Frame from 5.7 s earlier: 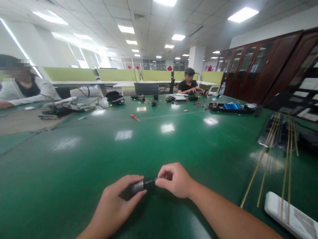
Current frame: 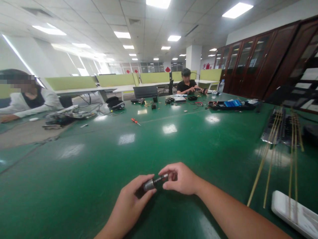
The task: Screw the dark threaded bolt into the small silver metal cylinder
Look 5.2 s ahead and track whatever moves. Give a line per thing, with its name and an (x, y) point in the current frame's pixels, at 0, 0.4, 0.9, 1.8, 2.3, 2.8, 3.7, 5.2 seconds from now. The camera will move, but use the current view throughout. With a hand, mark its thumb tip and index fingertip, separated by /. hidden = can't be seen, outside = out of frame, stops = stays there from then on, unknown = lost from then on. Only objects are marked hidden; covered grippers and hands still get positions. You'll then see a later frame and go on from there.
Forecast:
left hand: (153, 189)/(155, 178) (155, 190)/(155, 181) (157, 192)/(158, 183) stops
right hand: (164, 188)/(159, 178) (162, 190)/(159, 181) (162, 192)/(159, 184) (162, 191)/(160, 186) (162, 190)/(160, 187) (162, 190)/(161, 186) (162, 190)/(163, 186) (162, 189)/(164, 185)

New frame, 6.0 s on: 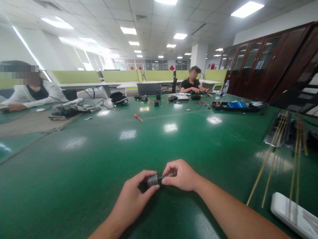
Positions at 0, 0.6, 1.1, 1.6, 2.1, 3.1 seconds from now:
silver metal cylinder with dark threaded shaft: (155, 180) (155, 180) (154, 180) (153, 179) (152, 178) (148, 176)
left hand: (157, 185)/(157, 176) (156, 185)/(157, 176) (156, 185)/(157, 176) (155, 183)/(155, 174) (155, 182)/(154, 173) (153, 179)/(149, 171)
right hand: (162, 182)/(164, 179) (162, 183)/(164, 179) (162, 182)/(164, 179) (163, 181)/(165, 177) (163, 180)/(166, 176) (167, 170)/(170, 167)

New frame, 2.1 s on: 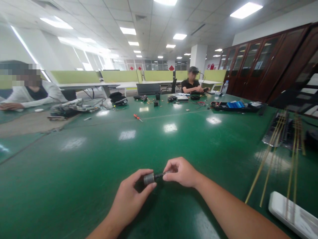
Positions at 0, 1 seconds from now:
right hand: (162, 179)/(165, 176) (167, 170)/(169, 167)

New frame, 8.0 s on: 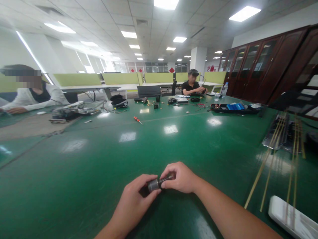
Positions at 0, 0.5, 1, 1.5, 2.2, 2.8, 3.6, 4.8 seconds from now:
left hand: (158, 189)/(158, 180) (156, 187)/(155, 179) (155, 187)/(154, 178) (155, 186)/(154, 178) (155, 185)/(153, 176) stops

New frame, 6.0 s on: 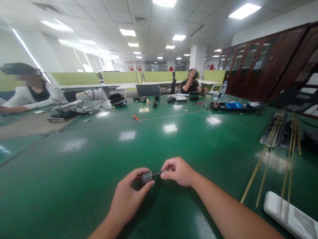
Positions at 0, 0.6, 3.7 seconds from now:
left hand: (152, 181)/(149, 173) (152, 181)/(149, 173) (154, 178)/(153, 165)
right hand: (160, 177)/(161, 175) (160, 178)/(162, 175) (165, 166)/(164, 166)

